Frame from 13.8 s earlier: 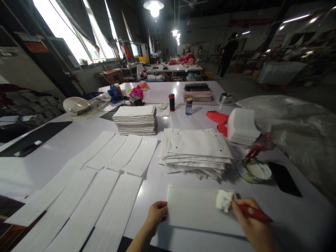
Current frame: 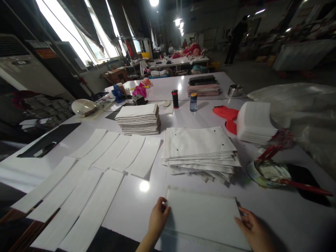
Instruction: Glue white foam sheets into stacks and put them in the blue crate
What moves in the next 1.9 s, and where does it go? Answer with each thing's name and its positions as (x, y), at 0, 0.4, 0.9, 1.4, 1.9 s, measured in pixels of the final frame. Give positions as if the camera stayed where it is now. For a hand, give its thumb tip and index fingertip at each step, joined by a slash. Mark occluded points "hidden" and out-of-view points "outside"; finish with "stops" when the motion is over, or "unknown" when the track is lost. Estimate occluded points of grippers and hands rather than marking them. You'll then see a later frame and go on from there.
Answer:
left hand: (167, 207)/(167, 203) (168, 205)/(167, 203) (169, 205)/(167, 203) (170, 208)/(179, 199) (184, 211)/(182, 195)
right hand: (237, 217)/(239, 210) (237, 218)/(236, 213) (238, 219)/(236, 214) (238, 219)/(235, 214) (201, 218)/(200, 199)

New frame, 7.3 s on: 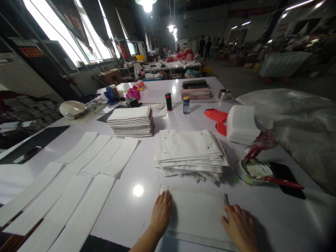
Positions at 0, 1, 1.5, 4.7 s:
white foam sheet: (194, 212) (191, 201) (191, 201) hidden
white foam sheet: (87, 212) (87, 212) (87, 212) (192, 219)
left hand: (168, 207)/(172, 197) (167, 198)/(165, 184) (159, 153)/(158, 154) (156, 203)/(153, 202)
right hand: (227, 216)/(224, 209) (217, 188)/(215, 180) (216, 147)/(217, 149) unknown

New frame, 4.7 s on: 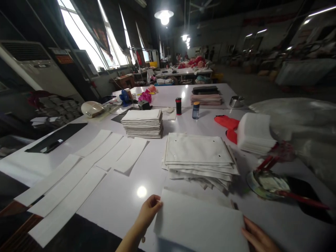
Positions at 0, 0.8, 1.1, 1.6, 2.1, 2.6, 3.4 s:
white foam sheet: (200, 220) (199, 215) (199, 217) (199, 217) (203, 219) (199, 213) (199, 213)
left hand: (163, 202)/(160, 201) (165, 202)/(163, 202) (165, 202)/(163, 202) (166, 202)/(163, 203) (179, 210)/(184, 198) (188, 220)/(190, 201) (171, 197)/(169, 183)

